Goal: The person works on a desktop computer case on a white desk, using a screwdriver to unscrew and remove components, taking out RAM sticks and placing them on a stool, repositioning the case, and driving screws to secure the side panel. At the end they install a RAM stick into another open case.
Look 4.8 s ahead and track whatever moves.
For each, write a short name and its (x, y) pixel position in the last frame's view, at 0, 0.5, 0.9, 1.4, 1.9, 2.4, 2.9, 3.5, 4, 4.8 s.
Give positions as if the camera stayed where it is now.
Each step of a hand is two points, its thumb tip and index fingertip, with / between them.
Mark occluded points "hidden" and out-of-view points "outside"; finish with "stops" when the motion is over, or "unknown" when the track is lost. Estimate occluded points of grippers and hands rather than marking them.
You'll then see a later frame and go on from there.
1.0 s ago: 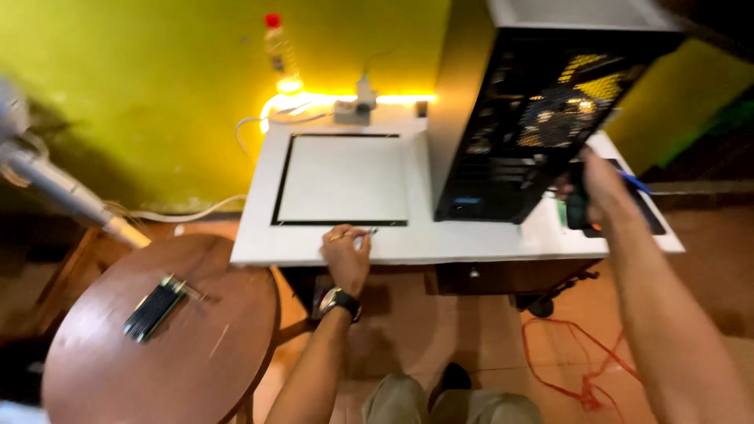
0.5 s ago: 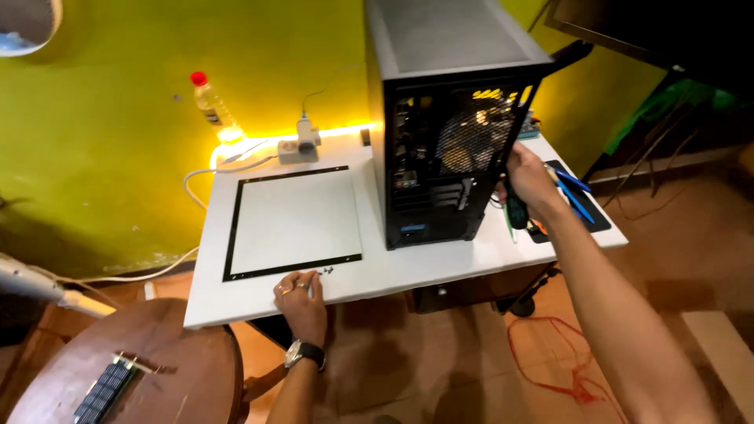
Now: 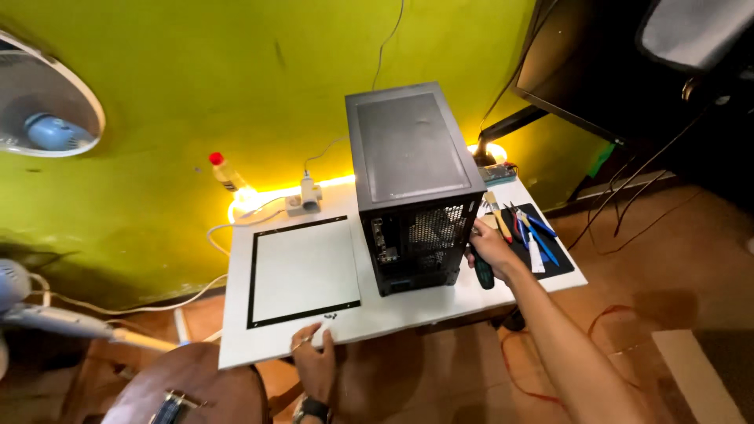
black computer case: (415, 194) (389, 187) (366, 196) (357, 193) (359, 187) (358, 190) (382, 203) (394, 223) (404, 230) (404, 230)
dark-handled screwdriver: (482, 266) (486, 262) (447, 267) (414, 263) (412, 256) (416, 261) (420, 259) (442, 291) (436, 290) (448, 270)
white graphics card with fan: hidden (462, 216) (422, 240) (394, 239) (390, 245) (385, 254) (390, 256) (399, 283) stops
left hand: (325, 331)/(321, 325) (415, 168)/(368, 197) (319, 179)/(296, 205) (289, 157)/(261, 178) (360, 189)/(311, 209) (381, 241)/(339, 234) (391, 260)/(356, 249) (378, 279)/(348, 267) (412, 298)/(388, 303) (418, 294)/(383, 294)
right hand: (468, 240)/(457, 227) (463, 233)/(457, 231) (424, 247)/(423, 246) (390, 249)/(391, 247) (390, 249)/(387, 236) (396, 261)/(385, 247) (401, 270)/(390, 251) (421, 302)/(409, 281) (415, 299)/(403, 284) (433, 268)/(420, 260)

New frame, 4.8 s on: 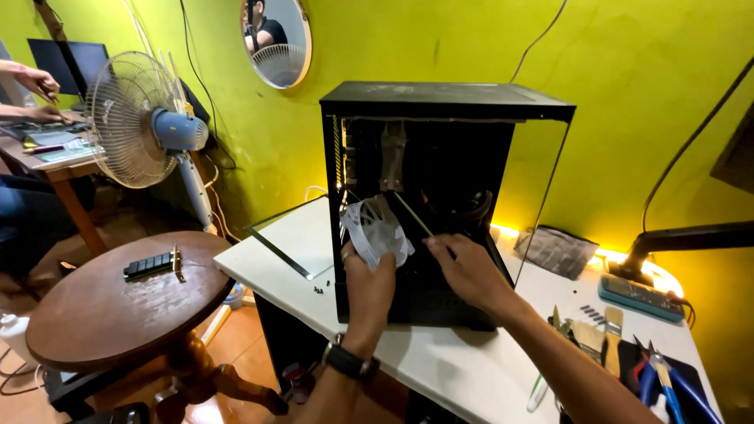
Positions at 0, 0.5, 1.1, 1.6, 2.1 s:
dark-handled screwdriver: (445, 247) (531, 265) (531, 302) (525, 310) (519, 330)
white graphics card with fan: (376, 231) (379, 235) (411, 246) (370, 240) (358, 232)
left hand: (388, 254)/(355, 235) (394, 258)/(363, 235) (421, 282)/(400, 226) (396, 252)/(367, 232) (379, 236)/(350, 224)
right hand: (428, 233)/(428, 238) (544, 238)/(526, 255) (512, 284)/(510, 283) (519, 292)/(524, 299) (464, 291)/(464, 296)

